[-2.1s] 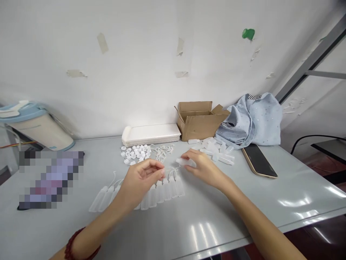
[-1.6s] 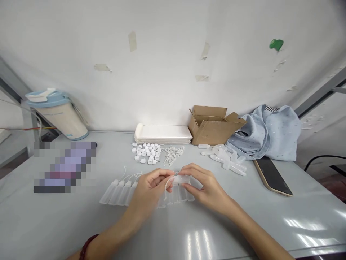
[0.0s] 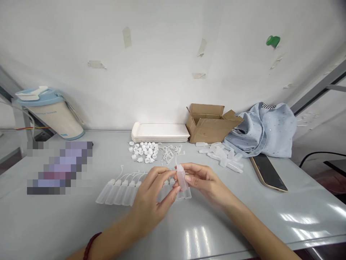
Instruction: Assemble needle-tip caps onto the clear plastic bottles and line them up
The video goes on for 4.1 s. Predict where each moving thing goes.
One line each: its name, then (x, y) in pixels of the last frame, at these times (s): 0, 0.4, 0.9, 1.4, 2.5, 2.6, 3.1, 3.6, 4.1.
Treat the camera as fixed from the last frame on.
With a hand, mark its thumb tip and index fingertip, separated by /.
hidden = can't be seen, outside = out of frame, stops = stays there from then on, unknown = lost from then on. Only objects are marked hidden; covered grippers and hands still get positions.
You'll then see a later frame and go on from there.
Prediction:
clear plastic bottle: (182, 178) (181, 179) (194, 179) (200, 184) (196, 187) (196, 187) (195, 185) (195, 187) (195, 187)
thin white tethered needle cap: (176, 160) (176, 160) (189, 156) hidden hidden hidden hidden (188, 170) (188, 170)
thin white tethered needle cap: hidden hidden hidden hidden hidden hidden hidden (174, 150) (171, 142)
left hand: (174, 184)/(179, 174) (178, 188)/(180, 171) (190, 181)/(194, 169) (197, 192)/(200, 177) (194, 196)/(194, 183) (194, 196)/(194, 184) (194, 189)/(193, 175) (173, 157)/(173, 163) (173, 142)/(171, 143)
right hand: (185, 178)/(175, 170) (184, 176)/(172, 170) (192, 173)/(187, 181) (202, 176)/(208, 189) (201, 179)/(200, 188) (200, 179)/(199, 189) (199, 172)/(198, 183) (213, 154)/(204, 147) (202, 156)/(196, 151)

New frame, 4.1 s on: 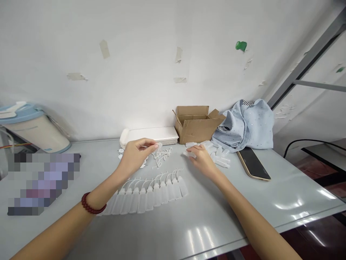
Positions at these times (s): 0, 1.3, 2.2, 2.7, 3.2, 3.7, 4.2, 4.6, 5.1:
clear plastic bottle: (190, 154) (179, 160) (182, 165) (192, 183) (191, 185) (189, 185) stops
thin white tethered needle cap: (157, 146) (170, 161) (182, 165) (188, 167) (186, 168) (185, 168) stops
left hand: (159, 145)/(158, 147) (171, 163)/(178, 156) (185, 173)/(185, 161) (194, 192)/(192, 178) (191, 192)/(189, 183) (189, 193)/(189, 182) (170, 164)/(171, 165) (153, 163)/(154, 172) (155, 162)/(156, 170)
right hand: (191, 156)/(186, 152) (178, 164)/(175, 155) (182, 160)/(179, 160) (197, 175)/(197, 182) (194, 181)/(189, 182) (193, 184)/(188, 183) (192, 173)/(189, 176) (208, 156)/(196, 152) (208, 156)/(198, 154)

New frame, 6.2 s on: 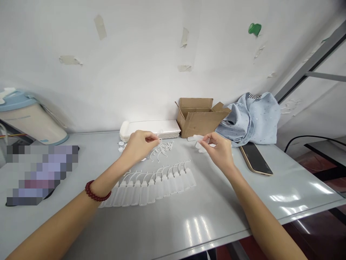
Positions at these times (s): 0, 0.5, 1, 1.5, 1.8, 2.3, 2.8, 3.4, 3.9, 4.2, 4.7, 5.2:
clear plastic bottle: (202, 145) (183, 149) (181, 152) (185, 151) (184, 153) (186, 154) (200, 173) (197, 178) stops
thin white tethered needle cap: (163, 136) (169, 139) (174, 145) (178, 139) (182, 135) hidden hidden hidden hidden hidden (190, 162) (190, 162)
left hand: (162, 139)/(160, 143) (170, 144)/(170, 146) (174, 150)/(179, 149) (180, 157)/(188, 154) (184, 157)/(185, 144) (187, 161)/(187, 146) (200, 180)/(201, 171) (196, 183)/(198, 176) (195, 184)/(198, 177) (197, 178)/(196, 166) (146, 156)/(153, 156) (145, 156)/(157, 156)
right hand: (200, 141)/(203, 143) (185, 150)/(184, 147) (183, 154)/(180, 147) (186, 150)/(182, 143) (185, 151)/(181, 145) (187, 151)/(184, 148) (203, 138)/(206, 151) (202, 143)/(202, 150) (201, 143)/(201, 150) (201, 142)/(201, 149) (212, 152)/(202, 148) (209, 153)/(199, 150)

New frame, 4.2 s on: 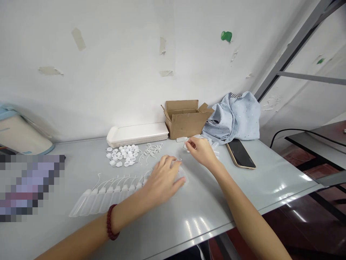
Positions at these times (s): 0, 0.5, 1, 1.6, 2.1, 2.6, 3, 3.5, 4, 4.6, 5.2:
clear plastic bottle: hidden (191, 150) (189, 150) (181, 150) (173, 155) (130, 176) (136, 181) (134, 183) (133, 184) (141, 171) (141, 170)
thin white tethered needle cap: hidden hidden (145, 149) (146, 145) (135, 156) (107, 177) (113, 183) (111, 182) (114, 185) (136, 160) (135, 160)
left hand: (182, 177)/(182, 166) (133, 160)/(141, 159) (133, 160)/(146, 159) (133, 159)/(146, 157) (139, 156)/(140, 159) (120, 179)/(122, 182) (124, 184)/(127, 184) (123, 181)/(127, 187) (128, 186)/(129, 186) (140, 210)/(137, 178) (128, 213)/(129, 170)
right hand: (187, 143)/(188, 149) (198, 151)/(190, 148) (196, 152)/(187, 151) (181, 152)/(175, 148) (173, 157)/(166, 153) (131, 182)/(124, 174) (136, 186)/(128, 179) (138, 184)/(130, 179) (143, 183)/(128, 183) (144, 175)/(135, 169) (145, 175)/(135, 168)

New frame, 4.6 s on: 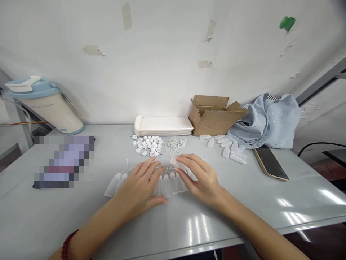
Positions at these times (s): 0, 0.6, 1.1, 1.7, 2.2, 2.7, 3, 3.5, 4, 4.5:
clear plastic bottle: (179, 164) (180, 164) (180, 164) (180, 164) (172, 173) (173, 172) (172, 174) (170, 182) (148, 229) (143, 226)
thin white tethered needle cap: (174, 152) (173, 153) (173, 153) (173, 153) (167, 157) (168, 155) (167, 156) (160, 177) (154, 197) (151, 196)
left hand: (170, 201)/(166, 170) (158, 202)/(159, 161) (144, 199)/(149, 158) (178, 200)/(172, 171) (163, 179)/(167, 169) (162, 181)/(171, 173) (166, 183)/(170, 172) (167, 188)/(172, 176) (140, 238)/(151, 212) (138, 236)/(147, 213)
right hand: (181, 168)/(175, 161) (182, 169)/(175, 160) (183, 169)/(175, 161) (182, 169)/(175, 160) (175, 178)/(169, 169) (173, 178)/(171, 169) (171, 179)/(172, 170) (167, 186)/(173, 176) (201, 153)/(199, 155) (202, 157)/(203, 162)

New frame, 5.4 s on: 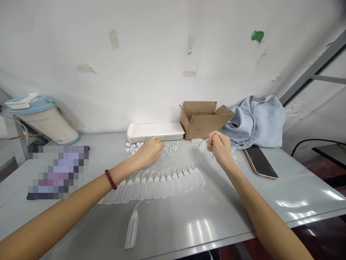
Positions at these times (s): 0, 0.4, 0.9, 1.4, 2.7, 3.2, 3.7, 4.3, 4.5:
clear plastic bottle: hidden hidden hidden (203, 145) (166, 176) (167, 174) (167, 172) stops
thin white tethered needle cap: (163, 147) (162, 142) (146, 158) (150, 160) (157, 162) (159, 158) stops
left hand: (160, 149)/(163, 152) (158, 148)/(161, 151) (144, 162)/(147, 164) (144, 165)/(149, 166) (155, 176)/(163, 175) (157, 181)/(167, 181) (158, 177)/(164, 167) (157, 177)/(166, 171) (156, 178)/(165, 172)
right hand: (211, 140)/(212, 142) (203, 142)/(201, 145) (204, 141)/(201, 142) (201, 145)/(201, 142) (167, 181)/(160, 168) (169, 178)/(163, 167) stops

